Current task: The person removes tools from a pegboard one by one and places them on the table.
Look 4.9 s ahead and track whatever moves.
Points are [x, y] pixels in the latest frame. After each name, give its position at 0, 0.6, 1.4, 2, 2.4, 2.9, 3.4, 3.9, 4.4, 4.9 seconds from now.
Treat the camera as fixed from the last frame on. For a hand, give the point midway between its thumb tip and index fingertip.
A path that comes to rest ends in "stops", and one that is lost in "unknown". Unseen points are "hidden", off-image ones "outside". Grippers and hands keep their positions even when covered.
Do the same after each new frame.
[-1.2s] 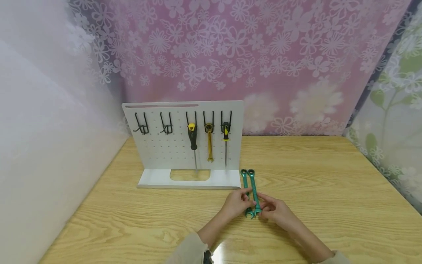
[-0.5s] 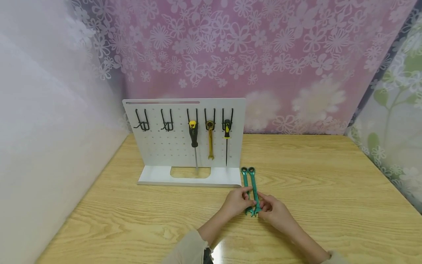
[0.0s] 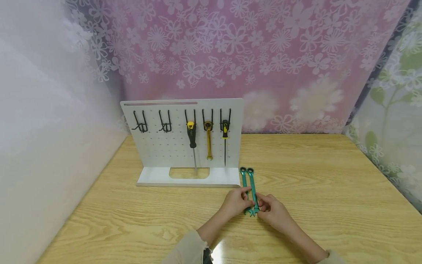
left hand: [257, 194] [257, 194] [257, 193] [260, 191] [260, 186] [245, 169] [203, 144] [195, 139] stops
right hand: [262, 202] [262, 202] [262, 197] [265, 196] [262, 194] [253, 182] [226, 164] [205, 160] [200, 167] [202, 172]

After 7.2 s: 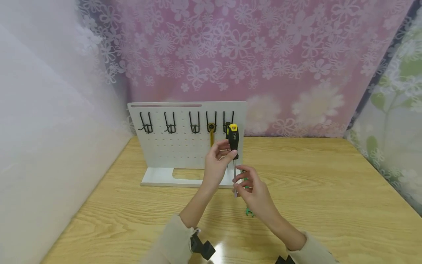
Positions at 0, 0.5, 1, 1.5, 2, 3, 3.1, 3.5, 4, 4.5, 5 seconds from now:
large black and yellow flathead screwdriver: [234, 157] [252, 162] [260, 169] [261, 173] [261, 178] [262, 186] stops
left hand: [237, 146] [255, 151] [261, 160] [262, 166] [262, 171] [264, 180] [264, 180] stops
right hand: [239, 176] [257, 180] [265, 186] [267, 189] [268, 194] [269, 199] stops

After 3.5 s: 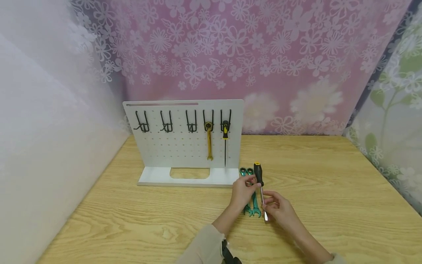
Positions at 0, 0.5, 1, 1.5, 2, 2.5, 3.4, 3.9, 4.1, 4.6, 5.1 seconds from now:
left hand: [262, 179] [262, 181] [262, 181] [262, 182] [262, 182] [262, 182] [262, 183] [262, 183] [262, 183] [263, 178] [260, 170]
right hand: [267, 198] [267, 199] [267, 199] [266, 200] [266, 201] [267, 202] [267, 200] [267, 199] [268, 199] [270, 196] [272, 188]

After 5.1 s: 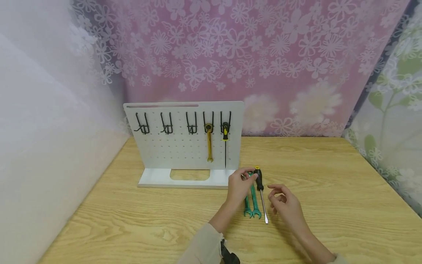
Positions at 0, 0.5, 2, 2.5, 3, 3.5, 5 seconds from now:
gold combination wrench: [210, 143] [210, 143] [210, 146] [211, 148] [211, 150] [212, 156] [256, 168]
left hand: [260, 172] [245, 156] [213, 143] [214, 144] [214, 146] [214, 151] [258, 163]
right hand: [272, 190] [265, 181] [215, 162] [216, 165] [217, 168] [218, 173] [262, 182]

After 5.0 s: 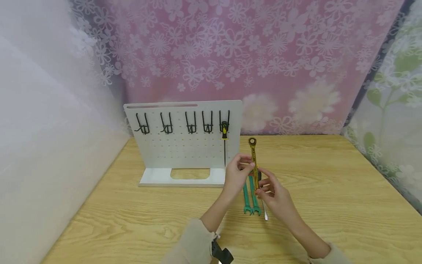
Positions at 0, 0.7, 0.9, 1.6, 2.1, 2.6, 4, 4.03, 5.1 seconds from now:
gold combination wrench: [255, 166] [266, 172] [266, 173] [269, 178] [269, 182] [269, 186] [268, 191] stops
left hand: [257, 161] [269, 172] [270, 175] [274, 185] [274, 189] [274, 193] [274, 196] stops
right hand: [261, 180] [272, 185] [274, 186] [277, 189] [278, 192] [278, 195] [277, 198] [277, 198] [276, 202]

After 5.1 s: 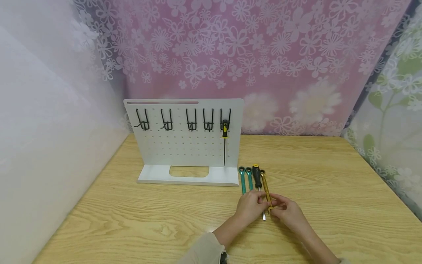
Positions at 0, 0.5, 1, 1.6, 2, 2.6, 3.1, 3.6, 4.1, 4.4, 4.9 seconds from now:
left hand: [271, 197] [271, 198] [271, 198] [271, 199] [270, 199] [270, 198] [270, 194] [266, 185] [248, 166] [230, 150] [230, 143]
right hand: [275, 202] [275, 202] [275, 202] [274, 203] [273, 203] [275, 201] [278, 195] [275, 190] [266, 176] [253, 164] [231, 158]

